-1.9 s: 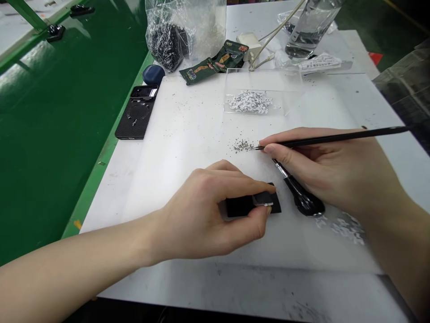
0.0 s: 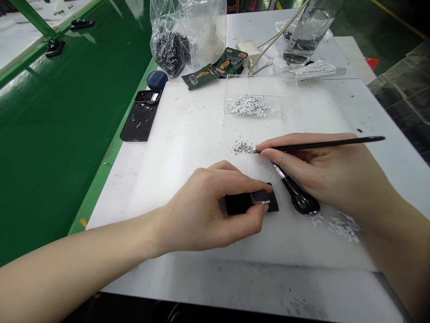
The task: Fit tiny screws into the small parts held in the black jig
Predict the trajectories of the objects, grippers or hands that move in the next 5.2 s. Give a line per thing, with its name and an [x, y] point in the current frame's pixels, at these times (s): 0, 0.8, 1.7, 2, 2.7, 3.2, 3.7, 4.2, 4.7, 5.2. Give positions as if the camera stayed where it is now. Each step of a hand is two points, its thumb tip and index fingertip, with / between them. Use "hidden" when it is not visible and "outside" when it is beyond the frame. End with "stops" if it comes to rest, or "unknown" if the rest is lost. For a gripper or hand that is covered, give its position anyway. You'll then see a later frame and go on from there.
black tweezers: [318, 144] [360, 140] [349, 167] [348, 166] [350, 167] [347, 167] [339, 169] [338, 169] [349, 173] [361, 120]
left hand: [261, 207]/[275, 204] [261, 207]/[274, 208] [263, 208]/[263, 214] [261, 208]/[259, 218] [262, 206]/[264, 211] [262, 207]/[262, 219] [266, 207]/[262, 222] [267, 208]/[266, 217] [266, 208]/[264, 219] [265, 209]/[275, 210]
right hand: [267, 152]/[260, 150] [298, 161]/[292, 166] [290, 196]/[285, 195] [289, 194]/[286, 195] [293, 199]/[287, 197] [295, 197]/[289, 197] [294, 195]/[287, 195] [294, 194]/[289, 196] [296, 202]/[288, 200] [299, 135]/[292, 137]

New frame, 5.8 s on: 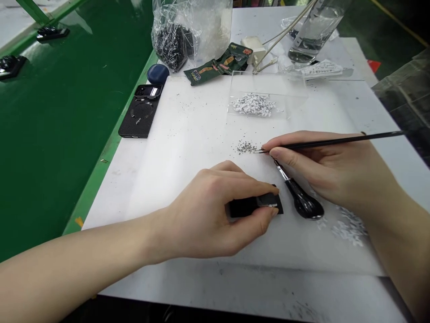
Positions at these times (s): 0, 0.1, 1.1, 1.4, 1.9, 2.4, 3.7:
black tweezers: [332, 142] [332, 142] [369, 164] [362, 168] [355, 173] [364, 169] [368, 195]
left hand: [271, 212]/[281, 215] [271, 212]/[281, 210] [273, 210]/[268, 217] [274, 212]/[265, 217] [274, 213]/[263, 221] [275, 212]/[271, 214] [274, 212]/[286, 200]
right hand: [271, 152]/[267, 151] [271, 152]/[266, 151] [307, 192]/[299, 195] [306, 195]/[297, 195] [306, 197]/[297, 195] [311, 199]/[300, 195] [328, 253]/[311, 247]

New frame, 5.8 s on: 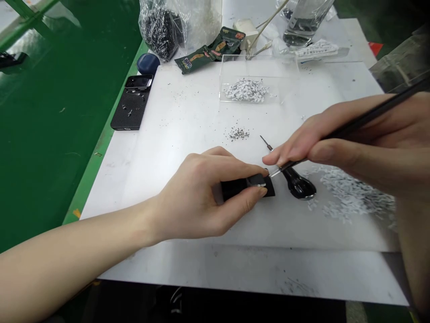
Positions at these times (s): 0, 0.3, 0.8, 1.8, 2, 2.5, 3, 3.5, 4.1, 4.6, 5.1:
black tweezers: [352, 127] [344, 127] [339, 131] [337, 132] [338, 130] [337, 134] [337, 140] [341, 156] [320, 112] [319, 119] hidden
left hand: [261, 193]/[269, 183] [261, 195]/[263, 195] [264, 194]/[264, 198] [264, 193]/[262, 200] [263, 192]/[259, 203] [262, 194]/[260, 202] [263, 195]/[260, 199] [263, 194]/[259, 198] [261, 192]/[271, 179] [262, 191]/[271, 188] [262, 190]/[260, 197]
right hand: [305, 152]/[298, 152] [289, 157]/[282, 163] [285, 167]/[280, 166] [284, 166]/[277, 164] [285, 161]/[280, 163] [287, 165]/[280, 168] [289, 169]/[280, 171] [295, 179]/[280, 177] [262, 133]/[256, 134] [261, 135]/[256, 135] unknown

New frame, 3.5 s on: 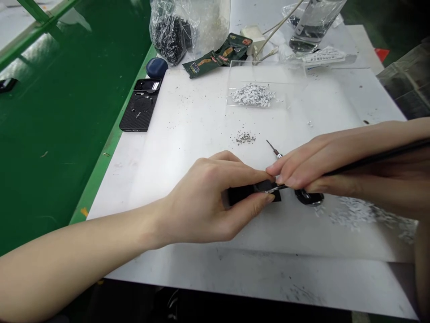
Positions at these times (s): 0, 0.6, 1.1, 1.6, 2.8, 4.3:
black tweezers: [353, 165] [331, 119] [329, 127] hidden [354, 153] hidden
left hand: [272, 199]/[268, 203] [270, 197]/[279, 185] [271, 197]/[279, 193] [271, 196]/[269, 203] [273, 198]/[265, 204] [272, 198]/[265, 202]
right hand: [305, 186]/[290, 183] [271, 139]/[264, 139] [269, 140]/[264, 140] unknown

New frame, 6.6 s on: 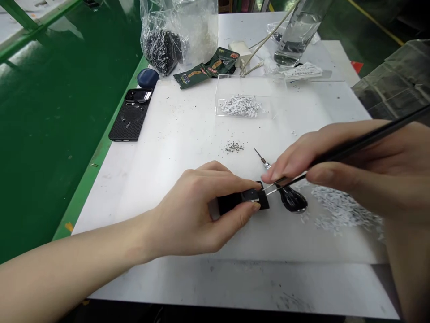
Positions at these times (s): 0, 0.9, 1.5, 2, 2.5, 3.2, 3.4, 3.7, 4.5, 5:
black tweezers: [348, 147] [328, 155] [326, 155] [325, 156] [346, 111] [313, 133] [308, 135] [309, 139] stops
left hand: [253, 207]/[263, 198] [255, 208]/[260, 201] [254, 208]/[253, 210] [254, 208]/[255, 209] [255, 207]/[264, 194] [254, 207]/[264, 195] [253, 206]/[264, 197] [253, 206]/[261, 194] [253, 206]/[265, 199] [254, 207]/[264, 193]
right hand: [295, 175]/[289, 173] [276, 182]/[270, 182] [278, 181]/[271, 181] [277, 179]/[272, 181] [295, 127]/[288, 127] [266, 143]/[257, 139] [262, 145]/[254, 140] [263, 146]/[255, 142] [263, 145]/[256, 139] [264, 145]/[258, 139]

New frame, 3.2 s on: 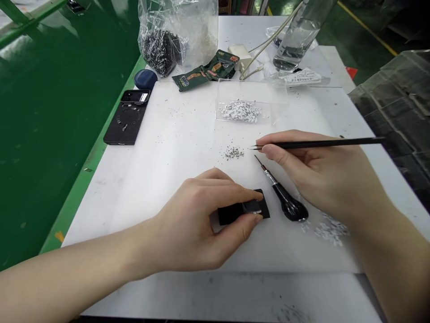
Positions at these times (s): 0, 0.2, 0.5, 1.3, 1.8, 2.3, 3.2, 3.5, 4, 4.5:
black tweezers: [317, 144] [311, 145] [312, 149] [313, 147] [311, 149] [346, 188] [333, 198] [333, 197] [333, 199] [362, 152]
left hand: [257, 219]/[267, 206] [257, 219]/[268, 209] [256, 218]/[263, 205] [256, 218]/[268, 211] [257, 219]/[267, 204] [257, 219]/[266, 208] [258, 221]/[262, 215] [259, 220]/[267, 218] [258, 220]/[269, 215] [257, 220]/[269, 211]
right hand: [268, 152]/[259, 147] [264, 153]/[256, 147] [265, 154]/[257, 150] [265, 153]/[258, 147] [265, 153]/[259, 147] [302, 205]/[293, 203] [292, 216]/[281, 215] [292, 213]/[282, 214] [293, 219]/[283, 222] [303, 169]/[296, 148]

